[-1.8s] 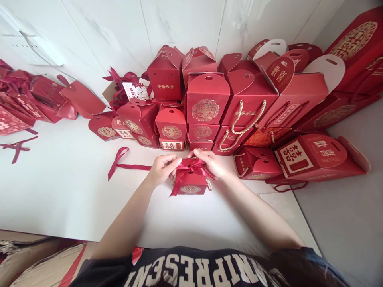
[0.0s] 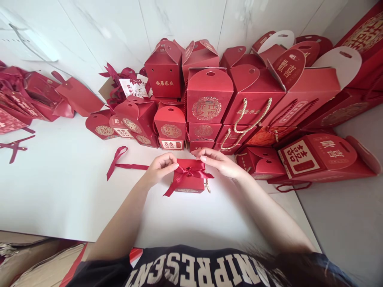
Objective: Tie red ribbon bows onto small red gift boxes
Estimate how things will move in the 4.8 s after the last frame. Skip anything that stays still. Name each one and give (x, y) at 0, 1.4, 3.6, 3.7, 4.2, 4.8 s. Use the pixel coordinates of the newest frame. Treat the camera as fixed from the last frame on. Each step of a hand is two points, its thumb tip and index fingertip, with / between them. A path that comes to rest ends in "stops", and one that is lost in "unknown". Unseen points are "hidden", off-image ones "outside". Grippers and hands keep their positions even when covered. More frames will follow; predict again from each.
small red gift box with bow and gold emblem: (190, 177) (193, 182) (26, 121) stops
red satin ribbon: (123, 163) (123, 163) (123, 163) (123, 163) (130, 181) (200, 170)
left hand: (178, 164)/(174, 167) (182, 197)/(192, 165) unknown
right hand: (201, 156)/(199, 162) (199, 165)/(201, 165) (214, 158)/(213, 158) (214, 158)/(213, 159) (213, 161)/(213, 162) (215, 161)/(197, 146)

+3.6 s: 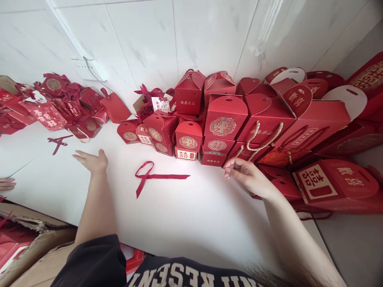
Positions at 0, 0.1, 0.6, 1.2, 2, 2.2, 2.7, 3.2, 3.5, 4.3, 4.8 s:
red satin ribbon: (153, 175) (153, 175) (160, 176) (218, 175) (237, 176) (237, 183) (237, 175) (217, 179) (214, 149) (228, 172) (232, 170)
right hand: (227, 169)/(226, 170) (228, 169)/(227, 170) (227, 172)/(226, 174) (230, 169)/(215, 155) (247, 170)/(240, 164) (243, 172)/(237, 167) (259, 165)/(254, 161) (249, 167)/(241, 160) (229, 190)/(225, 193) (230, 173)/(217, 166) (230, 188)/(219, 191)

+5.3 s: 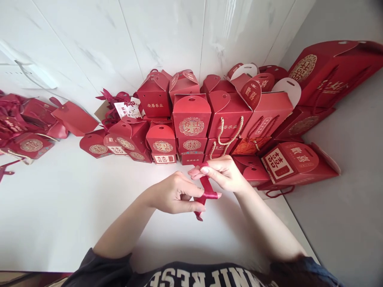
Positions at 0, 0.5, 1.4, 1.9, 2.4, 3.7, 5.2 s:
red satin ribbon: (208, 192) (206, 180) (195, 173) (145, 202) (182, 172) (164, 269) (268, 222)
red gift box with double happiness label: (296, 163) (296, 163) (296, 163) (296, 163) (296, 163) (189, 179) (184, 187)
left hand: (206, 214)/(201, 217) (198, 210)/(208, 196) (191, 183)/(192, 181) (102, 261)/(101, 239) (144, 139)/(145, 136) outside/(210, 248) (165, 185)/(185, 165)
right hand: (202, 171)/(191, 174) (237, 178)/(222, 185) (209, 163)/(197, 155) (203, 167)/(198, 169) (236, 209)/(235, 209) (196, 187)/(187, 183) (257, 196)/(255, 199)

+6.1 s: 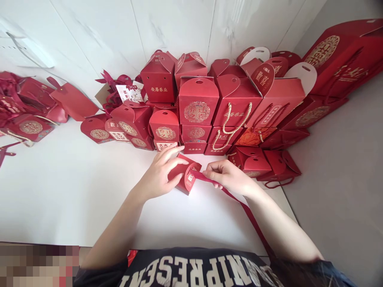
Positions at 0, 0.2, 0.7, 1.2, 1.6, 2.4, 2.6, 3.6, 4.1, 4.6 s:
red satin ribbon: (230, 195) (231, 196) (221, 190) (207, 189) (203, 190) (200, 190) (200, 190) (187, 173) (194, 174) (187, 172)
red gift box with double happiness label: (185, 175) (185, 175) (185, 176) (182, 175) (179, 175) (177, 177) (177, 177) (180, 175) (182, 177) (190, 177)
left hand: (181, 173)/(187, 166) (182, 173)/(190, 166) (182, 168)/(189, 166) (172, 157)/(178, 153) (171, 163)/(171, 152) (170, 161)/(172, 156) (170, 161)/(173, 156) (128, 140)/(131, 144) (168, 160)/(177, 158) (178, 164)/(178, 166)
right hand: (202, 172)/(212, 182) (199, 172)/(209, 182) (199, 167)/(200, 179) (196, 162)/(192, 154) (184, 158)/(188, 155) (180, 165)/(181, 161) (179, 163)/(179, 160) (202, 180)/(200, 183) (197, 177)/(203, 182) (199, 169)/(206, 178)

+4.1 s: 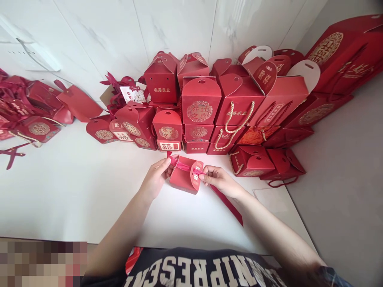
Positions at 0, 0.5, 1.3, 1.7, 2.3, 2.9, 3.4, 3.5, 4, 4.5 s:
red satin ribbon: (197, 172) (190, 170) (204, 150) (217, 124) (219, 138) (224, 121) (219, 129) (219, 129) (214, 139) (220, 139)
red gift box with double happiness label: (186, 175) (193, 176) (196, 181) (196, 181) (196, 181) (196, 181) (195, 184) (195, 184) (198, 187) (204, 181)
left hand: (172, 159)/(180, 157) (182, 163)/(181, 165) (195, 136)/(196, 129) (211, 134)/(216, 129) (214, 130)/(232, 153) (220, 135)/(215, 149) (219, 128)/(221, 144) (222, 127)/(222, 143) (224, 124)/(229, 141) (208, 183)/(213, 166)
right hand: (200, 176)/(206, 181) (202, 168)/(209, 176) (215, 148)/(204, 150) (223, 132)/(220, 136) (234, 124)/(232, 124) (222, 134)/(222, 132) (225, 122)/(234, 131) (228, 120)/(237, 129) (221, 124)/(224, 119) (233, 108)/(237, 116)

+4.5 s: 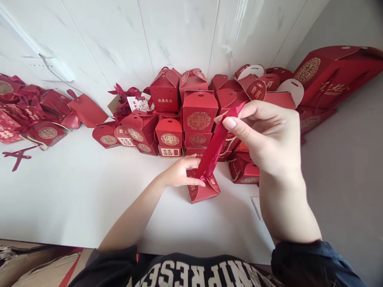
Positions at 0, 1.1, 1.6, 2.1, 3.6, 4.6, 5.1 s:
red satin ribbon: (215, 146) (217, 147) (215, 151) (214, 156) (195, 179) (213, 177) (195, 172)
red gift box with double happiness label: (203, 186) (202, 187) (194, 161) (193, 179) (200, 195) (203, 194) hidden
left hand: (207, 187)/(212, 171) (205, 186)/(200, 186) (189, 161)/(194, 166) (194, 180)/(194, 180) (203, 191)/(196, 188) (206, 187)/(206, 193) unknown

